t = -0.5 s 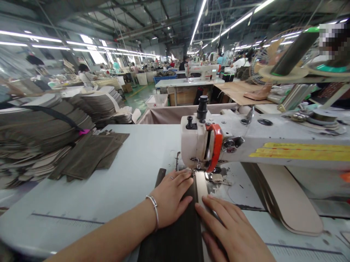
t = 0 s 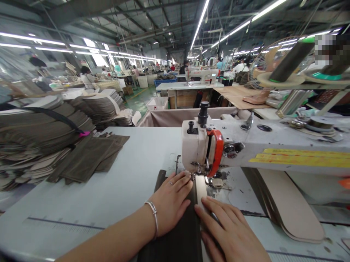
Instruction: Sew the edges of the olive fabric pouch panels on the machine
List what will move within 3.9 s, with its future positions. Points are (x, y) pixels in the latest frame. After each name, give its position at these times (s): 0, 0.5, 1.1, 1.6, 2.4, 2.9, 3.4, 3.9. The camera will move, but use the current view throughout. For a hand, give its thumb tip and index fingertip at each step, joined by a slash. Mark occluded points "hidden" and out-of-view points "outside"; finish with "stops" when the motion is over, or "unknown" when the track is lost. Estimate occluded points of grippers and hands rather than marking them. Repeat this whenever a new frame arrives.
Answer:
olive fabric pouch panel: (175, 224) (174, 207) (177, 188) (175, 174) (175, 158) (174, 158) (174, 158) (174, 131)
beige rounded fabric strip: (203, 222) (203, 208) (202, 193) (200, 185) (196, 180) (197, 180) (198, 179) hidden
left hand: (189, 204)/(195, 188) outside/(199, 257) (193, 235)/(198, 231) (191, 208)/(195, 205) (189, 180)/(195, 182) (187, 179)/(194, 180) (185, 178)/(192, 181) (183, 162)/(186, 159)
right hand: (210, 229)/(198, 209) (210, 229)/(199, 213) (208, 228)/(197, 211) (204, 228)/(196, 206) (198, 206)/(195, 184) (199, 205)/(196, 184) (205, 210)/(197, 193) (282, 210)/(290, 187)

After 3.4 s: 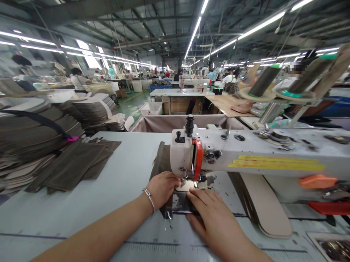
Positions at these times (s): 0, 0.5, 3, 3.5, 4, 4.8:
olive fabric pouch panel: (165, 164) (165, 137) hidden hidden hidden hidden
olive fabric pouch panel: (71, 167) (71, 167) (71, 167) (64, 163) (109, 213) (153, 233)
beige rounded fabric strip: (266, 202) (263, 198) (187, 221) (189, 203) (190, 211) (189, 232)
left hand: (175, 183)/(182, 186) (174, 167)/(177, 164) (178, 206)/(184, 194) (89, 175)/(88, 165) (132, 232)/(131, 219) (163, 189)/(171, 190)
right hand: (193, 214)/(186, 198) (260, 210)/(266, 188) unknown

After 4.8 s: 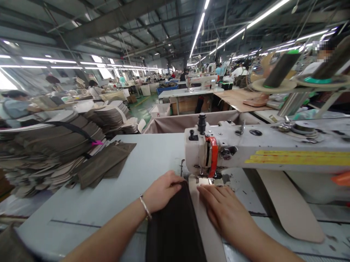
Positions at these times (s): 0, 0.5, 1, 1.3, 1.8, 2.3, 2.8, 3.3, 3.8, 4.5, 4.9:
olive fabric pouch panel: (174, 226) (185, 216) (185, 215) (185, 213) (185, 227) (182, 228) (181, 224) (181, 203) (183, 194) (183, 192) (184, 184)
beige rounded fabric strip: (207, 229) (212, 233) (214, 234) (212, 227) (214, 237) (211, 228) (210, 226) (208, 208) (207, 202) (208, 202) (206, 194)
left hand: (179, 186)/(186, 187) (195, 184)/(195, 187) (195, 179)/(197, 181) (198, 224)/(203, 212) outside (197, 205)/(201, 189) (196, 215)/(200, 194) (202, 260)/(207, 260) (199, 238)/(202, 243) (202, 239)/(205, 238) (200, 227)/(205, 222)
right hand: (210, 204)/(198, 190) (211, 203)/(199, 186) (210, 203)/(200, 185) (214, 223)/(202, 203) (217, 243)/(205, 218) (217, 237)/(204, 214) (214, 235)/(203, 215) (216, 234)/(204, 216) (216, 232)/(205, 215) (217, 231)/(206, 216) (218, 229)/(205, 213)

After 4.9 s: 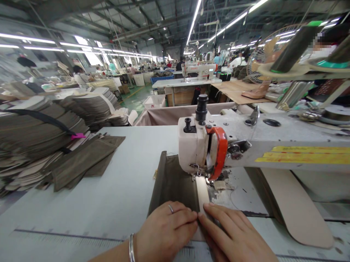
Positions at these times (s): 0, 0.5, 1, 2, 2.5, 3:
olive fabric pouch panel: (177, 187) (174, 173) (172, 161) (172, 159) (166, 151) hidden
beige rounded fabric strip: (202, 191) (201, 185) (198, 181) (198, 181) hidden hidden
beige rounded fabric strip: (296, 205) (296, 205) (296, 205) (296, 205) (296, 205) (297, 197)
left hand: (195, 234)/(201, 226) (194, 208)/(197, 203) (193, 190)/(196, 189) (189, 184)/(194, 184) (183, 165)/(189, 167) (176, 183)/(181, 172)
right hand: (216, 236)/(201, 216) (209, 219)/(197, 202) (203, 206)/(195, 185) (200, 204)/(194, 186) (269, 207)/(267, 187) (292, 206)/(299, 183)

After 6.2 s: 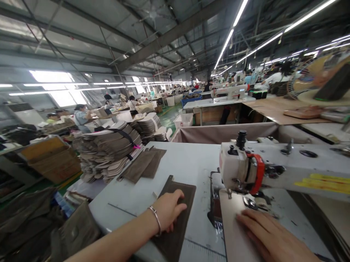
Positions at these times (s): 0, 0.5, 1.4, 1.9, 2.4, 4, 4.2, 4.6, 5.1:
olive fabric pouch panel: (172, 215) (182, 221) (221, 232) (221, 234) (223, 238) (218, 225) (216, 220) (216, 207) (214, 189)
beige rounded fabric strip: (236, 231) (241, 246) (255, 254) (256, 254) outside (248, 235) (246, 227) (244, 216) (241, 204)
left hand: (182, 198)/(182, 193) (196, 188)/(195, 190) (228, 196)/(230, 197) (230, 214)/(232, 204) outside outside outside (239, 261)/outside (236, 234)/(241, 234)
right hand: (255, 234)/(238, 217) (249, 226)/(234, 209) (248, 225)/(235, 202) (253, 236)/(237, 214) outside/(242, 233) (261, 261)/(243, 238) (260, 259)/(242, 236) (260, 258)/(242, 235) (258, 249)/(242, 231)

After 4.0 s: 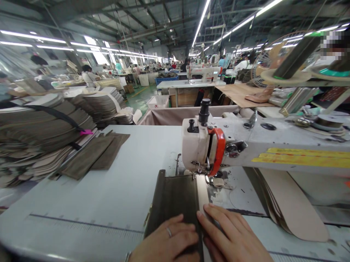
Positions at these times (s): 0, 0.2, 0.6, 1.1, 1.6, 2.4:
olive fabric pouch panel: (175, 211) (174, 206) (176, 193) (176, 174) (174, 162) (171, 154)
beige rounded fabric strip: (204, 213) (203, 206) (202, 195) (201, 184) (200, 181) (197, 179)
left hand: (191, 260)/(202, 249) outside (193, 240)/(197, 242) (193, 214)/(198, 212) (193, 192)/(195, 192) (187, 178)/(194, 180)
right hand: (212, 233)/(199, 216) (212, 232)/(199, 214) (212, 231)/(199, 213) (211, 224)/(199, 208) (204, 211)/(197, 192) (201, 196)/(195, 180)

